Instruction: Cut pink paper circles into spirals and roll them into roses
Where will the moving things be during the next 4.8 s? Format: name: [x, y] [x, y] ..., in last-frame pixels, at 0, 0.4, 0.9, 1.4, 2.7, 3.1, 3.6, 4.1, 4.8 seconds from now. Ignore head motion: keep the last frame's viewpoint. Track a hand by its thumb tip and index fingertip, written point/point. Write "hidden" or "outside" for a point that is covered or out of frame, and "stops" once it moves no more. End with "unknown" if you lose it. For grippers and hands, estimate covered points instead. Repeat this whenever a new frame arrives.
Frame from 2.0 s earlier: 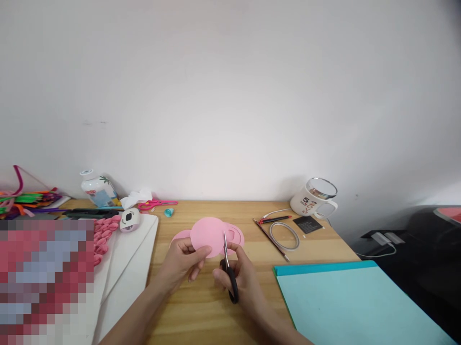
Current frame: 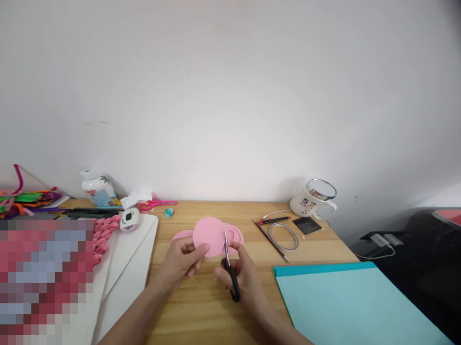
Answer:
pink paper circle cut into a spiral: [210, 237] [209, 237] [212, 238] [211, 235] [207, 237] [207, 234] [204, 234] stops
right hand: [213, 269]/[223, 249] [212, 270]/[222, 250] [212, 268]/[225, 247] [214, 267]/[224, 248] [211, 271]/[222, 248] [210, 271]/[220, 250] [210, 273]/[222, 250] [207, 282]/[219, 245] [206, 280]/[218, 245]

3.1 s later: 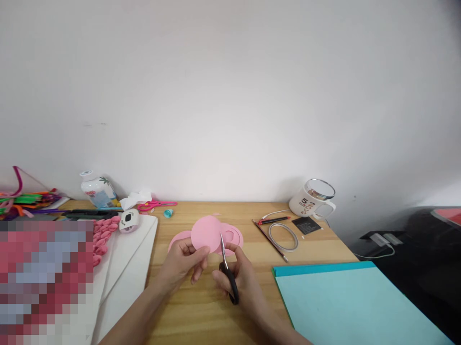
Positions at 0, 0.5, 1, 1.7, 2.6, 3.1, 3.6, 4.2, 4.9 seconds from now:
left hand: [211, 248]/[204, 262] [211, 247]/[201, 261] [207, 243]/[199, 258] [210, 247]/[201, 259] [212, 252]/[203, 262] [210, 247]/[206, 257] [215, 252]/[203, 268] [212, 249]/[204, 259] [217, 255]/[202, 272]
right hand: [210, 271]/[220, 250] [210, 273]/[221, 250] [207, 283]/[218, 246] [206, 281]/[217, 246] [211, 272]/[222, 243] [209, 273]/[220, 246] [210, 275]/[223, 241] stops

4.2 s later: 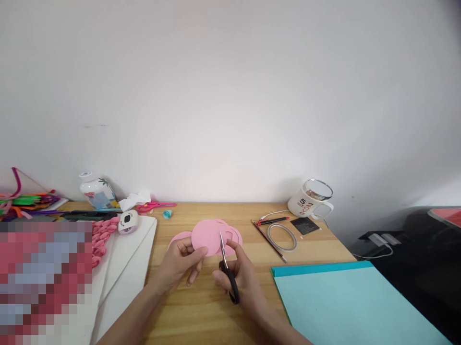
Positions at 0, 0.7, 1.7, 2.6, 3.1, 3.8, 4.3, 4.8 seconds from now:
left hand: [211, 249]/[203, 259] [216, 255]/[201, 273] [211, 252]/[203, 263] [211, 253]/[201, 262] [210, 250]/[201, 265] [210, 252]/[199, 262] [214, 251]/[204, 267] [213, 255]/[205, 268]

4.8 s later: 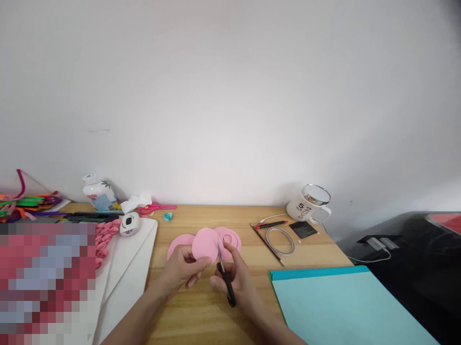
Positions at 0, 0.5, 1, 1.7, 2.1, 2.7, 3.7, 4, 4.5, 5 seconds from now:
left hand: [213, 258]/[205, 271] [210, 253]/[204, 263] [212, 256]/[200, 270] [211, 253]/[206, 260] [208, 250]/[204, 256] [212, 260]/[206, 269] [210, 252]/[205, 258] [212, 257]/[202, 269] [211, 254]/[203, 265] [207, 250]/[201, 258]

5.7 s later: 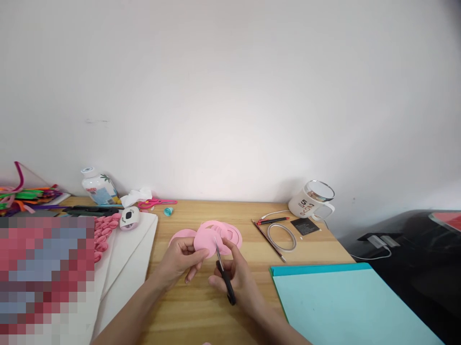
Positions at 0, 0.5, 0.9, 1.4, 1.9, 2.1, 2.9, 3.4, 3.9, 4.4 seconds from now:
left hand: [211, 252]/[201, 263] [209, 249]/[201, 258] [208, 244]/[202, 253] [213, 254]/[203, 264] [211, 252]/[205, 259] [210, 250]/[202, 258] [214, 257]/[203, 265] [211, 251]/[205, 259] [208, 246]/[198, 257] [211, 251]/[206, 260]

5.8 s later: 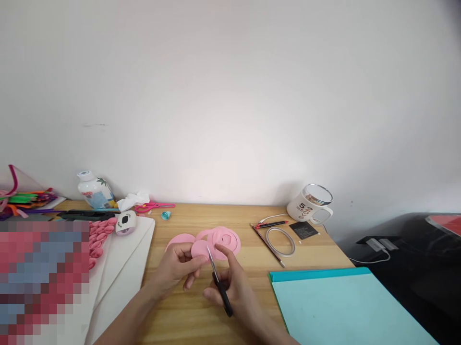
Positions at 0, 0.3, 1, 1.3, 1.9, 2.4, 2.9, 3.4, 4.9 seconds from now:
black-handled scissors: [218, 281] [220, 280] [220, 278] [221, 279] [219, 281] [220, 280] [220, 280] [217, 281] [254, 258]
pink paper circle cut into a spiral: [204, 245] [206, 245] [205, 244] [206, 241] [206, 246] [207, 243] [209, 242] [209, 248] [211, 257]
left hand: [210, 258]/[202, 267] [210, 261]/[202, 266] [206, 258]/[195, 263] [205, 256]/[199, 261] [210, 259]/[200, 272] [206, 257]/[197, 267] [207, 257]/[200, 265] [211, 257]/[204, 279] [198, 235]/[197, 249]
right hand: [205, 294]/[213, 250] [205, 292]/[215, 247] [207, 290]/[215, 249] [207, 287]/[216, 248] [205, 293]/[215, 247] [203, 291]/[215, 250] [201, 289]/[215, 259] [199, 293]/[216, 248] [237, 276]/[239, 251]

